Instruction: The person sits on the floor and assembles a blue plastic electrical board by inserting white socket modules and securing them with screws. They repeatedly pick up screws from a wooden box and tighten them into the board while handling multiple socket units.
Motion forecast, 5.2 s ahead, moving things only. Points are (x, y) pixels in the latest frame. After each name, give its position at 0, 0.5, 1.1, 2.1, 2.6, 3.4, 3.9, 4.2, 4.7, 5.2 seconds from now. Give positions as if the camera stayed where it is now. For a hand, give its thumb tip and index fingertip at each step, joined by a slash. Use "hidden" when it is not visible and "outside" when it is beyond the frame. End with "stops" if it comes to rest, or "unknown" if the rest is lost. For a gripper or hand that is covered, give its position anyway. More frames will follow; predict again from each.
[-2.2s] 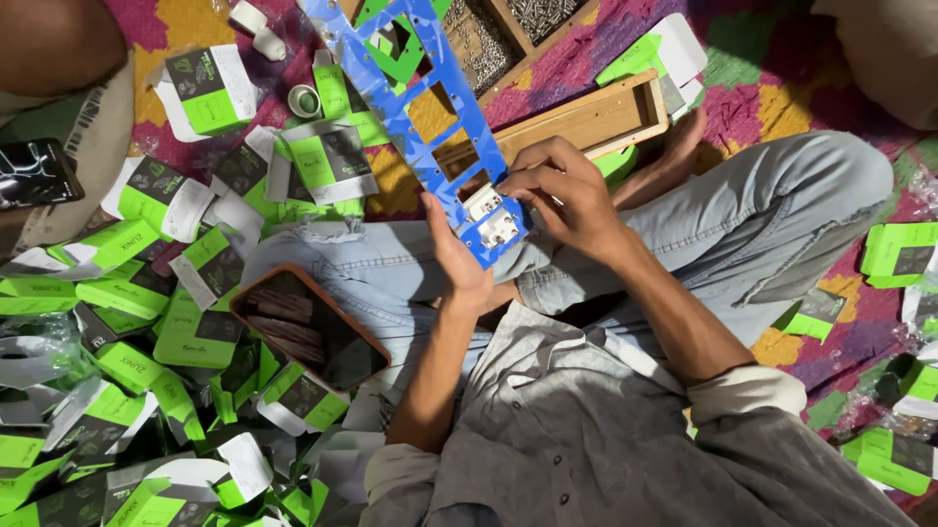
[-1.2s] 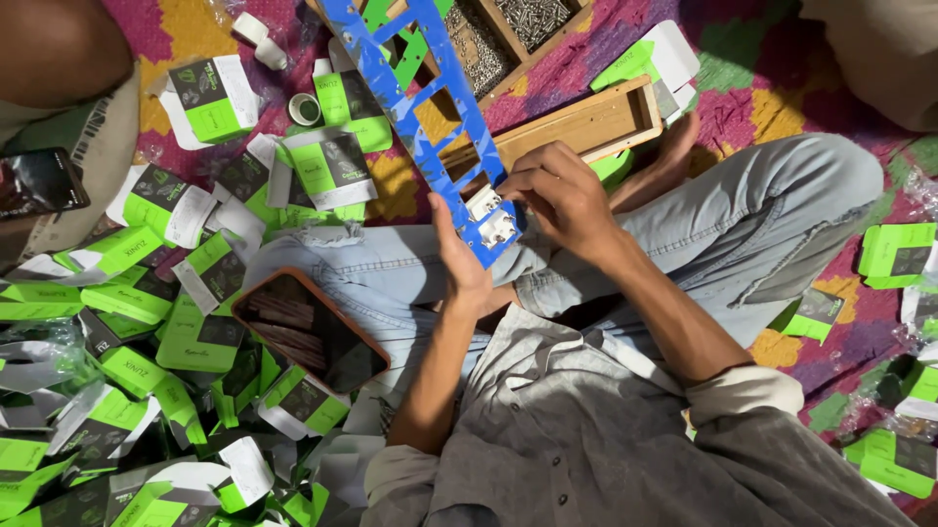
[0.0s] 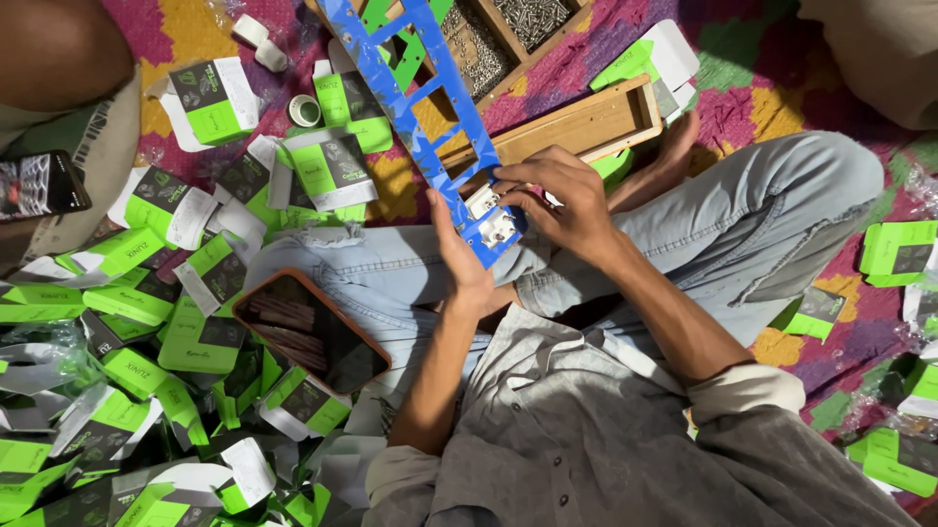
blue plastic switchboard plate: (427, 108) (424, 108) (420, 110) (398, 105) (395, 104) (397, 114) (392, 113) (392, 112) (421, 113) (421, 114)
left hand: (428, 198)/(460, 174) (423, 196)/(451, 165) (421, 189)/(457, 163) (409, 186)/(462, 169) (409, 185)/(454, 166) (400, 185)/(462, 169) (393, 186)/(457, 167) (396, 187)/(461, 169) (416, 193)/(438, 164) (414, 193)/(436, 161)
right hand: (503, 201)/(501, 169) (502, 196)/(503, 179) (497, 192)/(495, 180) (516, 123)/(521, 118) (488, 66)/(487, 57) (510, 52)/(512, 61) (508, 62)/(511, 63) (489, 92)/(490, 89) (514, 193)/(511, 180) (506, 201)/(502, 186)

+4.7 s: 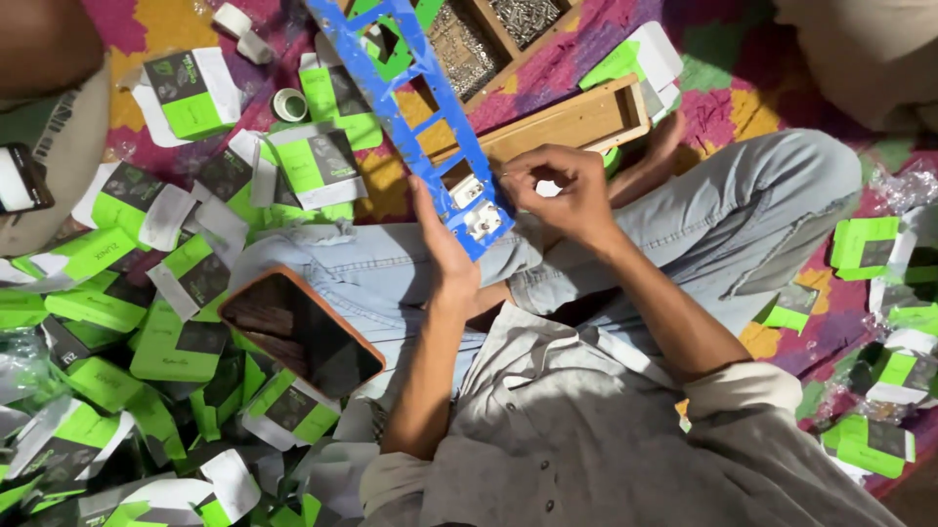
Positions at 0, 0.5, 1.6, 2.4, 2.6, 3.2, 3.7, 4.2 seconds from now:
blue plastic switchboard plate: (413, 105) (415, 106) (400, 109) stops
left hand: (410, 187)/(430, 159) (409, 187)/(429, 155) (397, 187)/(426, 153) stops
right hand: (511, 185)/(508, 172) (504, 192)/(500, 177) (495, 226)/(483, 178) (494, 250)/(492, 195) (496, 249)/(487, 185) (495, 250)/(481, 185) (498, 245)/(483, 185) (497, 240)/(481, 184)

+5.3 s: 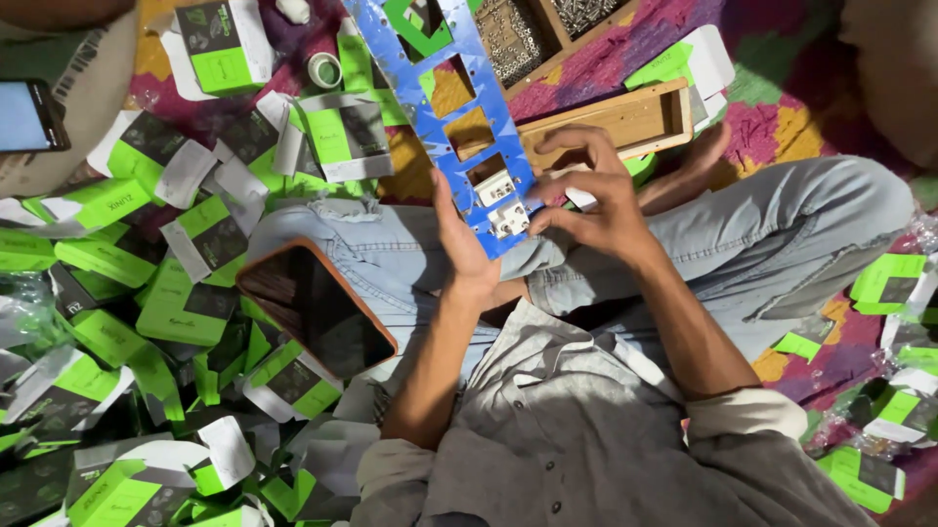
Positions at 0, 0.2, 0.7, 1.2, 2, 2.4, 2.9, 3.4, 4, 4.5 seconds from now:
blue plastic switchboard plate: (447, 91) (452, 92) (465, 98) (501, 92) (480, 96) (465, 91) (480, 86) (499, 92) (495, 96) (490, 96)
left hand: (433, 175)/(479, 149) (431, 176)/(479, 149) (447, 193)/(497, 170) (482, 197)/(507, 172) (463, 185)/(494, 161) (448, 179)/(499, 154) (457, 174)/(507, 154) (473, 179)/(521, 167) (472, 180)/(500, 161) (468, 181)/(502, 163)
right hand: (528, 231)/(528, 189) (526, 225)/(532, 174) (528, 233)/(528, 181) (542, 193)/(539, 180) (533, 193)/(542, 172) (535, 194)/(527, 170) (539, 188)/(540, 171) (543, 189)/(549, 177) stops

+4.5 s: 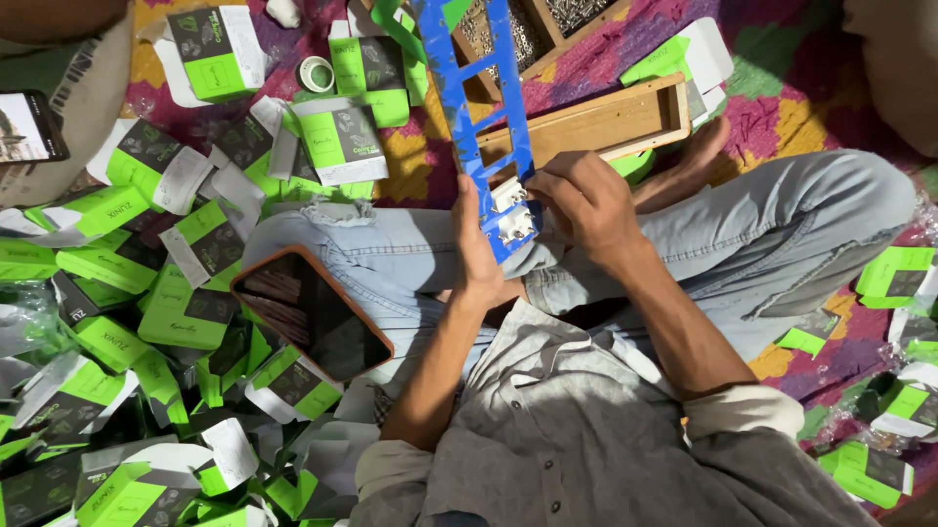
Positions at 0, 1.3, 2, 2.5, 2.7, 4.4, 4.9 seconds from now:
blue plastic switchboard plate: (481, 97) (595, 88) (628, 107) (621, 104) (553, 104) (546, 251) (540, 258)
left hand: (461, 182)/(495, 163) (546, 188)/(494, 161) (545, 196)/(522, 167) (524, 190)/(520, 199) (463, 192)/(498, 161) (495, 177)/(563, 192) (505, 187)/(575, 208)
right hand: (536, 196)/(535, 177) (561, 164)/(557, 138) (561, 192)/(578, 152) (587, 174)/(594, 127) (603, 190)/(594, 149) unknown

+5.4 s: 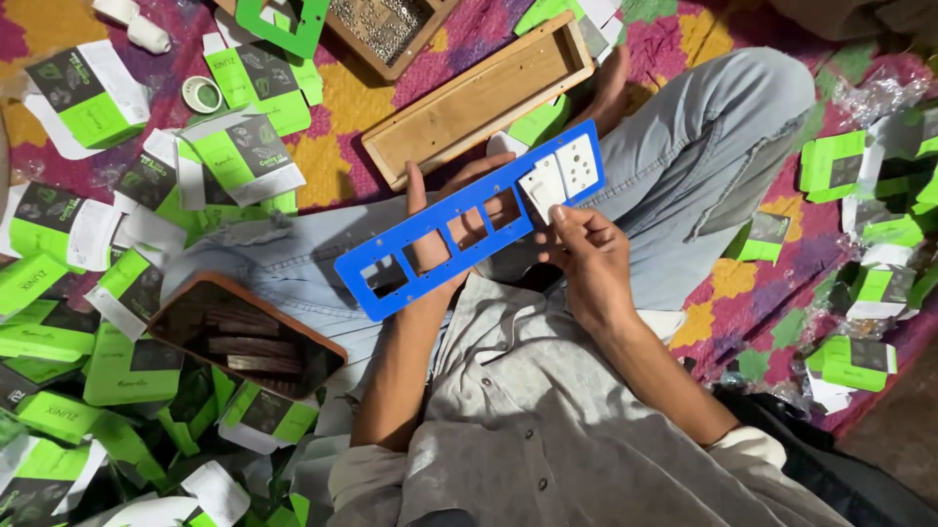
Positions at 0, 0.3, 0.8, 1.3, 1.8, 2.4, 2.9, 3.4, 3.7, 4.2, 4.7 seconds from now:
blue plastic switchboard plate: (469, 222) (468, 223) (469, 224) (450, 190) (383, 122) (353, 105) (359, 105) stops
white switch module: (542, 193) (548, 201) (534, 194) (528, 177) (474, 172) (438, 160) stops
small metal screw: hidden hidden hidden hidden hidden hidden hidden hidden (478, 43) (485, 65) (465, 106)
left hand: (403, 157)/(510, 153) (401, 159)/(510, 154) (401, 159)/(510, 153) (381, 172)/(480, 136) (470, 180)/(443, 139) (437, 160)/(408, 142) (437, 157)/(414, 141) (439, 159)/(413, 141) (443, 162)/(423, 142) (440, 157)/(417, 140) (442, 157)/(432, 139)
right hand: (561, 215)/(553, 216) (568, 215)/(568, 199) (551, 165)/(542, 140) (544, 216)/(543, 127) (469, 224)/(501, 133) (485, 11)/outside unknown

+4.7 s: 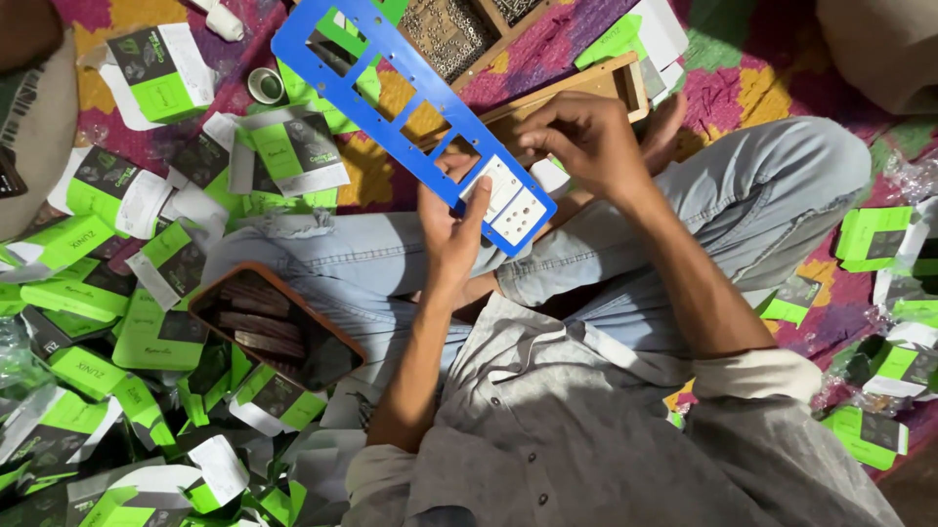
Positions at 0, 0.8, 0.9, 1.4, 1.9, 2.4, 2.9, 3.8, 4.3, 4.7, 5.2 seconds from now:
blue plastic switchboard plate: (416, 123) (408, 118) (409, 118) (410, 116) (412, 116) (412, 116) (407, 108) (418, 105) (440, 98) (453, 87) (405, 118)
small metal screw: (517, 139) (493, 158) (492, 158) (491, 163) (495, 167) (489, 171) hidden hidden hidden hidden hidden
left hand: (486, 184)/(479, 164) (484, 178)/(464, 160) (485, 178)/(465, 159) (483, 181)/(461, 161) (482, 183)/(459, 160) (482, 184)/(456, 161) (479, 179)/(453, 161) (488, 183)/(460, 163) (495, 173)/(465, 153) (495, 173)/(467, 154) (469, 157)/(443, 145)
right hand: (525, 134)/(525, 132) (510, 167)/(503, 155) (507, 168)/(503, 155) (504, 173)/(499, 162) (511, 173)/(503, 163) (503, 178)/(499, 169) (492, 168)/(492, 164) (491, 169)/(499, 146) (499, 159)/(493, 138) (505, 158)/(501, 143) (487, 162)/(485, 143)

